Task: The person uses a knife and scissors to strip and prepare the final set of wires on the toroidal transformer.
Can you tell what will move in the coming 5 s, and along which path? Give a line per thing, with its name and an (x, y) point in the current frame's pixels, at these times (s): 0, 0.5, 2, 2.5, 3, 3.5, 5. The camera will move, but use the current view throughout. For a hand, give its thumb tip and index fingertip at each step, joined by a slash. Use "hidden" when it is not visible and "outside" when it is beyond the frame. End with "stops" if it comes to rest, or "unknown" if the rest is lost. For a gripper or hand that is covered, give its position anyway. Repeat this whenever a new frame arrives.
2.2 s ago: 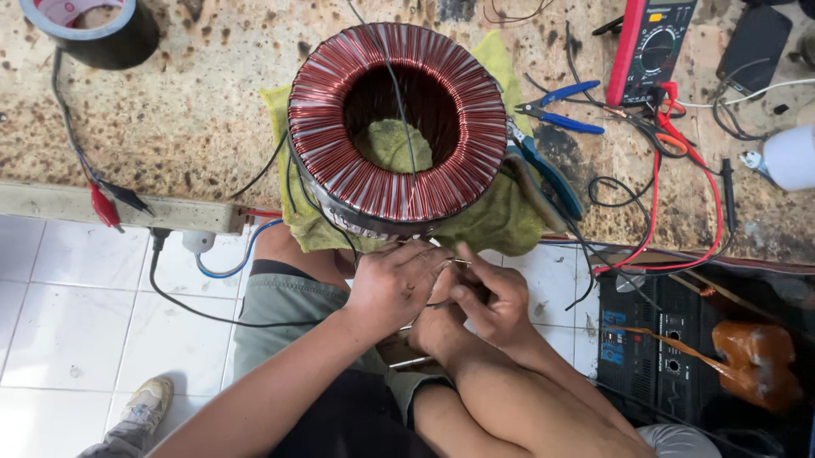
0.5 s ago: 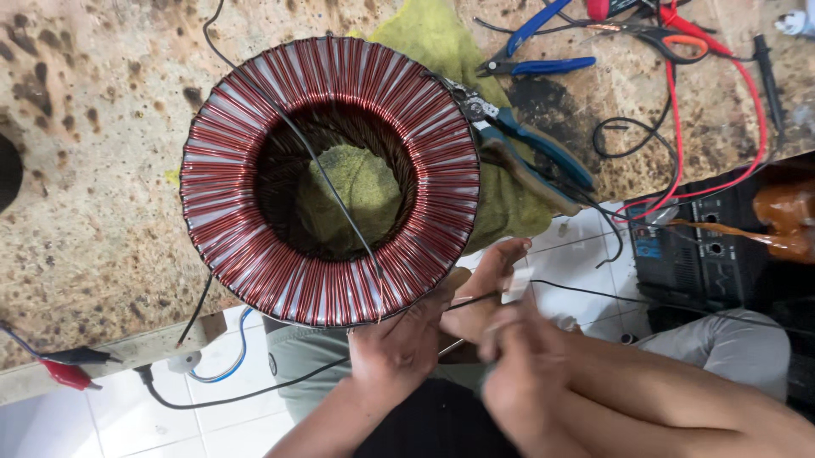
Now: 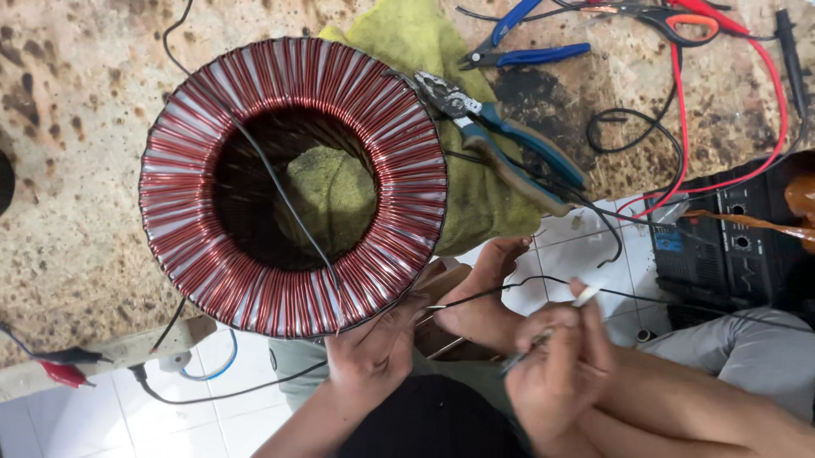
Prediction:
metal scissors with black handles: (545, 336) (494, 315) (453, 381) (462, 359) (440, 339) (432, 403) (495, 360)
left hand: (411, 308)/(425, 297) (412, 307)/(425, 298) (404, 325)/(426, 299) (408, 319)/(430, 297) (423, 313)/(436, 291) (428, 311)/(439, 290) (418, 329)/(428, 327)
right hand: (539, 339)/(517, 351) (511, 307)/(483, 257) (408, 372)/(446, 374) (401, 378)/(452, 359) (420, 341)/(439, 338) (429, 364)/(437, 363) (442, 347)/(429, 347)

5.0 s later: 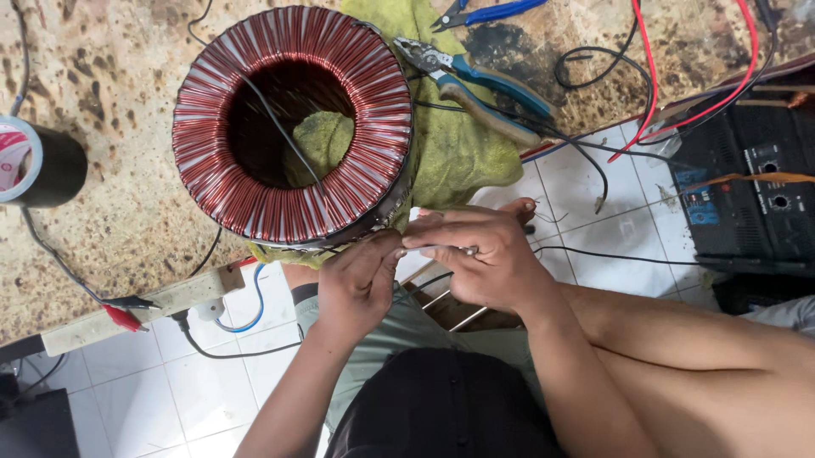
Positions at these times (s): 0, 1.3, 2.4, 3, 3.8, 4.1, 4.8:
metal scissors with black handles: (461, 252) (510, 240) (457, 328) (456, 272) (454, 296) (456, 263) (456, 257)
left hand: (402, 247)/(411, 245) (392, 244)/(403, 247) (388, 253)/(399, 247) (408, 250)/(392, 238) (415, 228)/(422, 225) (422, 225)/(429, 224) (421, 227)/(429, 229)
right hand: (415, 246)/(402, 244) (474, 242)/(468, 211) (460, 268)/(417, 278) (428, 259)/(441, 257) (454, 273)/(450, 273) (439, 251)/(450, 244) (424, 263)/(443, 262)

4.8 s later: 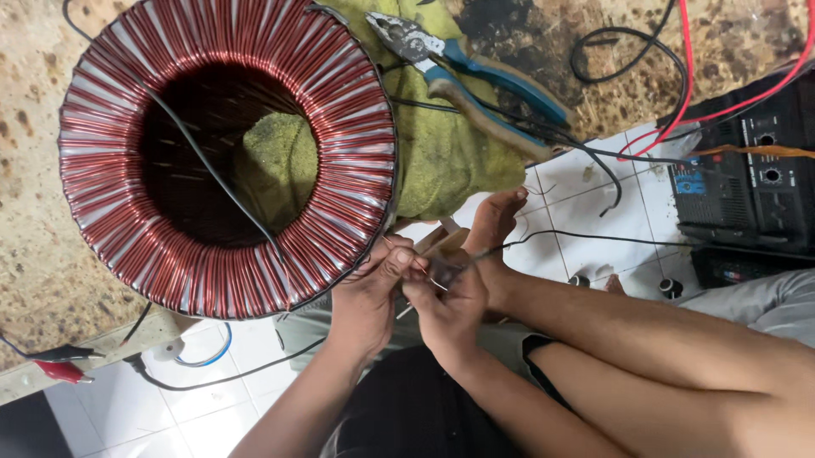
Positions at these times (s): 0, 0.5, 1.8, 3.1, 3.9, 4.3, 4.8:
metal scissors with black handles: (446, 280) (438, 289) (476, 276) (443, 346) (422, 329) (464, 328) (518, 321)
left hand: (405, 256)/(415, 256) (403, 258)/(410, 249) (394, 264)/(396, 265) (383, 276)/(381, 286) (390, 268)/(393, 268) (387, 271)/(379, 284) (395, 271)/(390, 262)
right hand: (410, 288)/(432, 285) (401, 308)/(434, 297) (458, 275)/(455, 258) (409, 344)/(390, 325) (411, 333)/(406, 285) (438, 326)/(436, 291) (544, 272)/(498, 233)

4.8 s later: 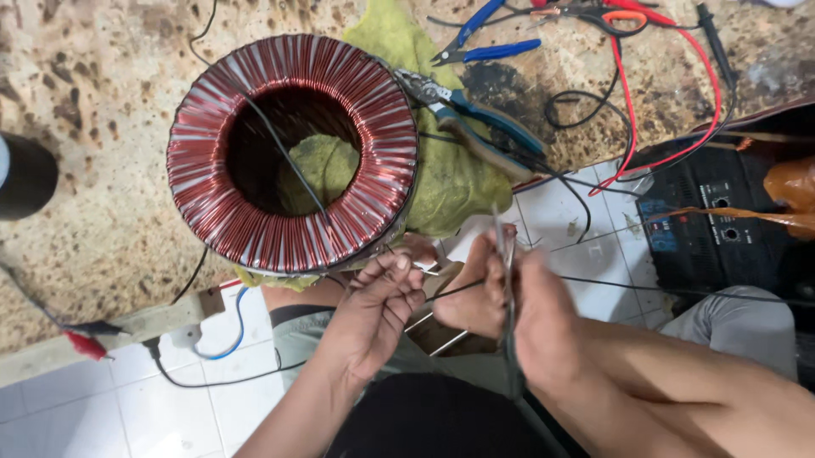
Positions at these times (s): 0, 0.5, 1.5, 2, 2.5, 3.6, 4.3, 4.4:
metal scissors with black handles: (508, 299) (435, 283) (437, 285) (416, 278) (457, 302) (432, 298) (467, 334) (446, 285)
left hand: (404, 263)/(400, 255) (413, 266)/(418, 257) (403, 272)/(407, 254) (370, 271)/(376, 272) (374, 275)/(374, 264) (383, 283)/(393, 262) (383, 274)/(391, 253) (384, 273)/(388, 251)
right hand: (528, 253)/(492, 228) (420, 277)/(428, 266) (397, 267)/(429, 270) (380, 257)/(419, 261) (427, 282)/(454, 275) (408, 299)/(433, 284) (416, 355)/(475, 339) (397, 315)/(440, 276)

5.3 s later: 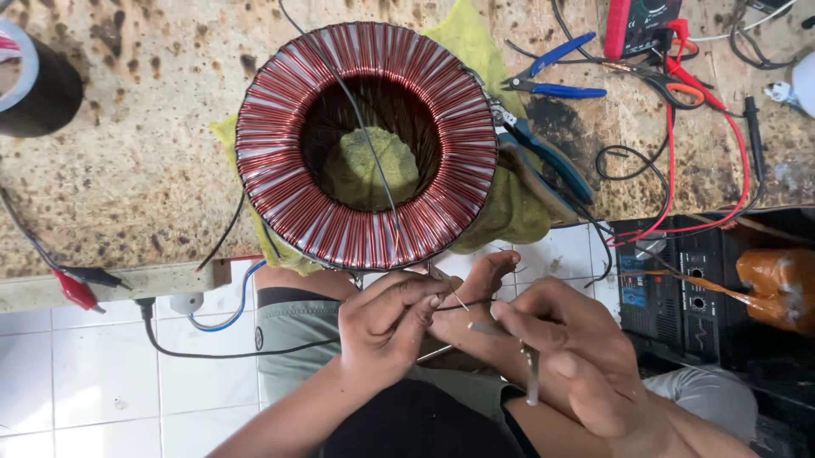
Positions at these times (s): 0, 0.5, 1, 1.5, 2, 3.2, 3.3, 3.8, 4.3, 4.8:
metal scissors with black handles: (522, 346) (466, 317) (467, 308) (506, 341) (520, 345) (470, 305) (474, 306) (477, 310) (472, 313) (504, 352)
left hand: (430, 293)/(446, 283) (433, 298)/(439, 311) (443, 299)/(449, 300) (446, 296)/(459, 288) (442, 289)/(455, 278) (439, 293)/(445, 293) (441, 293)/(447, 295) (439, 295)/(443, 316) (442, 299)/(446, 314) (434, 312)/(440, 306)
right hand: (548, 355)/(506, 304) (457, 319)/(444, 285) (466, 323)/(465, 274) (502, 324)/(510, 274) (510, 325)/(510, 296) (456, 311)/(444, 275) (461, 304)/(447, 276) (459, 309)/(446, 273) (468, 315)/(468, 278) (520, 350)/(492, 346)

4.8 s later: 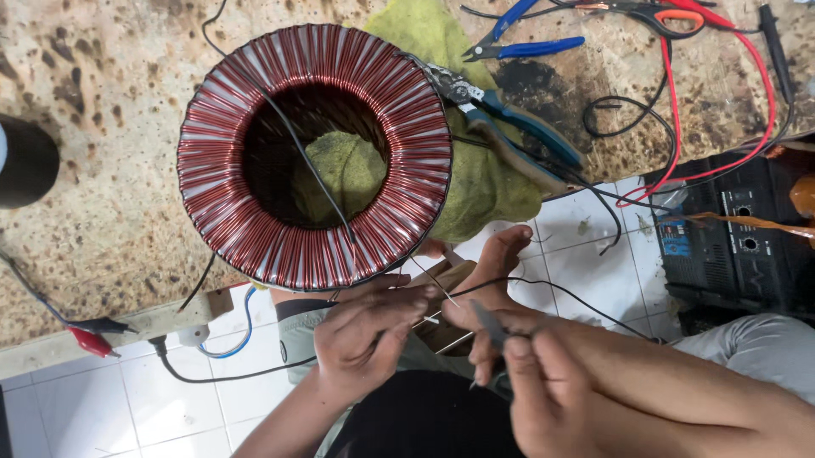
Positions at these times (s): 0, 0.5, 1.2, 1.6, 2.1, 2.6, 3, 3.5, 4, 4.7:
metal scissors with black handles: (500, 343) (436, 357) (428, 396) (500, 369) (442, 317) (559, 260) (452, 301) (477, 324) (469, 331) (561, 317)
left hand: (414, 315)/(421, 308) (422, 315)/(424, 304) (431, 305)/(438, 294) (406, 313)/(421, 301) (406, 313)/(421, 308) (401, 303)/(409, 339) (402, 305)/(413, 337) (411, 313)/(423, 322) (413, 308)/(420, 307) (421, 318)/(427, 302)
right hand: (515, 341)/(489, 338) (414, 339)/(427, 340) (445, 340)/(466, 344) (426, 319)/(503, 238) (415, 321)/(388, 285) (540, 264)/(537, 250) (454, 288)/(437, 277) (443, 324)/(425, 286) (438, 325)/(419, 293) (506, 305)/(498, 284)

